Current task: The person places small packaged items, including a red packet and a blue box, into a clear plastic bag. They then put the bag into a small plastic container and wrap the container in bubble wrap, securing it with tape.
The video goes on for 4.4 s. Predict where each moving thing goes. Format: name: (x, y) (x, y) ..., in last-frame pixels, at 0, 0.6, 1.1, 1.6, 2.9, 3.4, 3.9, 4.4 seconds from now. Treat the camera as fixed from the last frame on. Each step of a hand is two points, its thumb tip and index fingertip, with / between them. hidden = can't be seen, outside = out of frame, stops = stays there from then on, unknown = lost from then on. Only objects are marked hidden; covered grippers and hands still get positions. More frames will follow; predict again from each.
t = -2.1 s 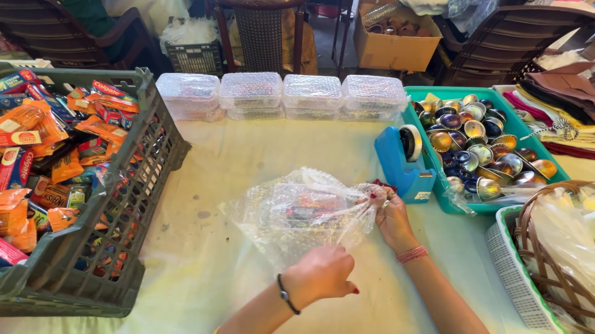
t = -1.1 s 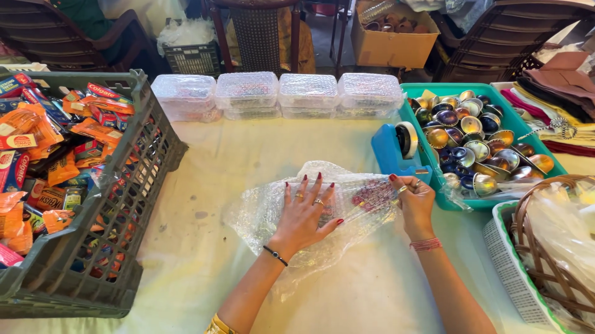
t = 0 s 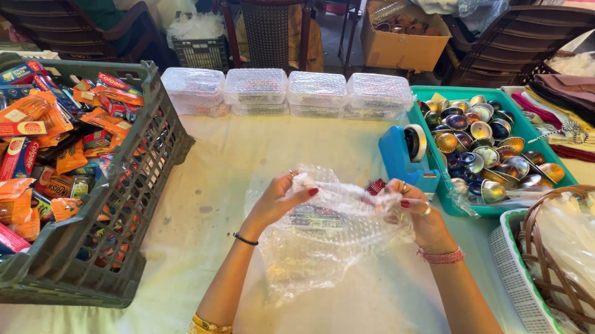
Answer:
bubble wrap sheet: (321, 227) (312, 216) (326, 237) (326, 237) (323, 220) (322, 214) (318, 192) (307, 172)
left hand: (314, 194)/(313, 185) (307, 186)/(295, 180) (352, 247)/(349, 219) (330, 203)/(325, 199) (336, 204)/(329, 187) (319, 192)/(311, 181) (263, 171)/(257, 163) (229, 207)/(229, 197)
right hand: (403, 201)/(391, 198) (406, 184)/(410, 181) (375, 207)/(366, 185) (379, 202)/(375, 197) (415, 181)/(409, 184) (416, 178)/(408, 184) (431, 176)/(426, 170) (448, 212)/(432, 197)

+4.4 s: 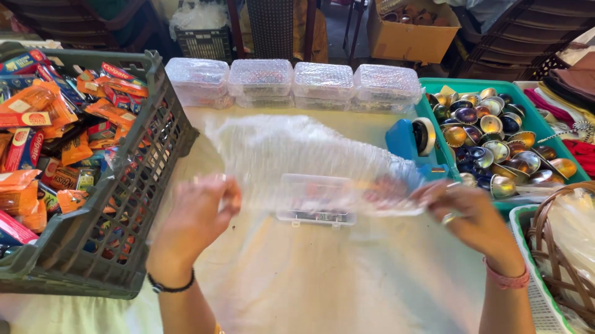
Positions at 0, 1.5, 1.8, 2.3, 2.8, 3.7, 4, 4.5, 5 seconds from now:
bubble wrap sheet: (311, 167) (278, 255) (274, 256) (280, 246) (289, 223) (306, 231) (304, 236) stops
clear plastic container with packets: (316, 199) (316, 199) (317, 200) (341, 186) (373, 155) (291, 221) (319, 198) (315, 201) (312, 203)
left hand: (232, 200)/(232, 191) (292, 303)/(300, 264) (309, 320)/(328, 282) (345, 280)/(346, 237) (363, 230)/(341, 194) (344, 226)/(327, 196) (347, 226)/(316, 195) (346, 235)/(331, 207) (374, 278)/(348, 240)
right hand: (454, 209)/(438, 194) (346, 216)/(350, 173) (337, 234)/(329, 188) (355, 201)/(373, 178) (388, 184)/(406, 150) (318, 241)/(318, 218) (344, 219)/(341, 201) (342, 224)/(338, 205) (334, 231)/(331, 208)

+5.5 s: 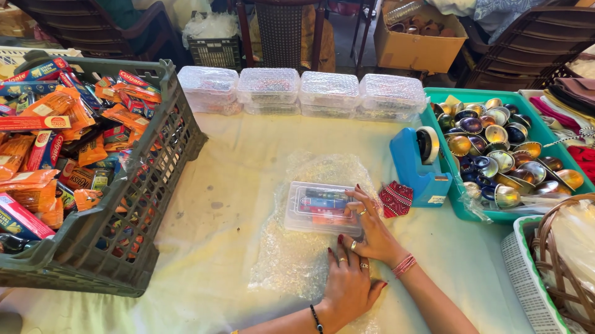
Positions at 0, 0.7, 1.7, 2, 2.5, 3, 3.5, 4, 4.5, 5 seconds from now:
bubble wrap sheet: (314, 241) (325, 244) (315, 240) (315, 243) (317, 243) (327, 240) (324, 240) (325, 243) stops
left hand: (384, 284)/(357, 249) (321, 213)/(316, 188) (299, 200)/(278, 169) (288, 196)/(285, 178) (290, 200)/(285, 182) (318, 291)/(305, 246) (310, 294)/(311, 284) (318, 299)/(312, 290) (331, 301)/(315, 300) (335, 311)/(328, 309)
right hand: (345, 238)/(347, 213) (335, 240)/(337, 205) stops

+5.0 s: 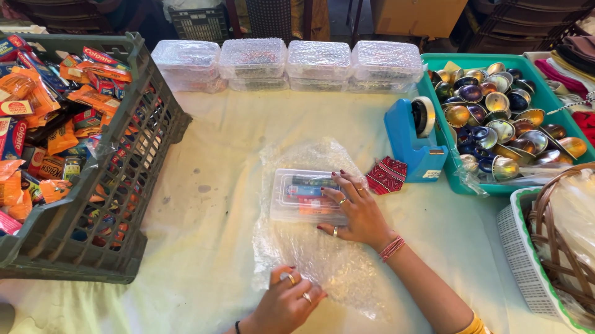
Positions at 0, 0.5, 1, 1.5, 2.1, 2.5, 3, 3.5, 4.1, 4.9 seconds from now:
bubble wrap sheet: (311, 230) (305, 229) (309, 232) (314, 199) (324, 190) (316, 192) (310, 201) (310, 210) (310, 203) (315, 204)
clear plastic container with packets: (311, 196) (307, 197) (307, 197) (308, 193) (318, 192) (318, 192) (306, 205) (310, 208) (311, 205) (316, 202)
left hand: (321, 294)/(315, 292) (324, 291)/(308, 296) (333, 317)/(323, 317) (322, 212)/(319, 209) (318, 154)/(309, 158) (322, 175)/(312, 164) (312, 221)/(312, 208) (302, 188)/(299, 179) (308, 170)/(307, 162) (305, 171)/(306, 162)
right hand: (320, 224)/(325, 188) (304, 260)/(312, 244) (300, 267)/(306, 257) (324, 202)/(312, 182) (343, 156)/(346, 146) (336, 156)/(329, 148) (336, 208)/(318, 187) (334, 193)/(321, 183) (316, 221)/(316, 203) (337, 211)/(348, 204)

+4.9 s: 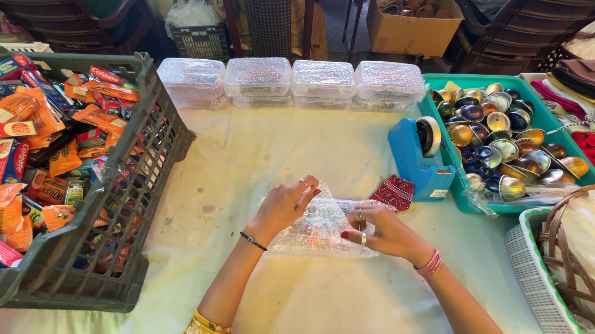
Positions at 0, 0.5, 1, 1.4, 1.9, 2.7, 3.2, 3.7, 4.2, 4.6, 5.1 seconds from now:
bubble wrap sheet: (321, 225) (322, 223) (323, 223) (327, 221) (327, 222) (320, 220) (333, 224) (329, 226) (326, 225) stops
left hand: (312, 193)/(313, 184) (314, 192)/(316, 183) (318, 195)/(320, 189) (317, 195)/(319, 187) (320, 195)/(319, 189) (304, 180)/(297, 193) (313, 215)/(315, 202) (312, 208)/(306, 211) (308, 219)/(292, 215) (271, 182)/(255, 183) (315, 201)/(299, 199)
right hand: (346, 234)/(356, 227) (349, 217)/(340, 201) (348, 218)/(356, 220) (380, 203)/(388, 203) (367, 184)/(371, 160) (340, 197)/(338, 190) (349, 210)/(344, 201) (336, 189)/(333, 184) (331, 192)/(330, 193) (334, 194)/(330, 193) (329, 197)/(337, 200)

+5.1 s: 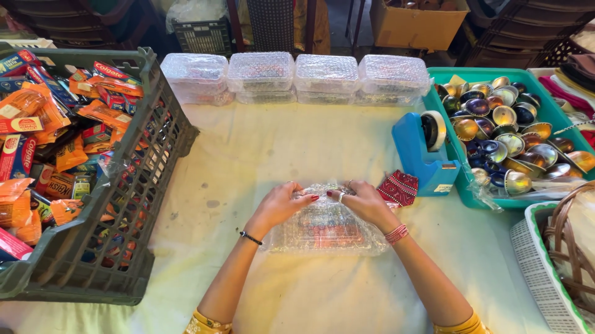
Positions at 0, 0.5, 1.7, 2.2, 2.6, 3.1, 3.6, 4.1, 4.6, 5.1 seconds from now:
bubble wrap sheet: (324, 221) (328, 220) (339, 217) (335, 190) (326, 223) (341, 248) (342, 251) (341, 252) (340, 254) (337, 257)
clear plastic container with packets: (325, 225) (329, 227) (334, 220) (337, 195) (326, 223) (341, 246) (341, 249) (341, 249) (340, 252) (338, 255)
left hand: (316, 199)/(301, 196) (321, 228)/(315, 202) (319, 230)/(342, 191) (324, 200)/(320, 179) (305, 178)/(316, 182) (330, 199)/(336, 197) (325, 194)/(330, 195) (322, 195)/(326, 194) (328, 199)/(328, 192) (315, 196)/(311, 192)
right hand: (331, 195)/(339, 197) (342, 210)/(346, 204) (371, 185)/(364, 180) (374, 178)/(352, 171) (337, 216)/(330, 192) (359, 183)/(353, 182) (343, 193)/(344, 190) (343, 198)/(337, 195) (339, 201)/(335, 200) (336, 199)/(332, 197)

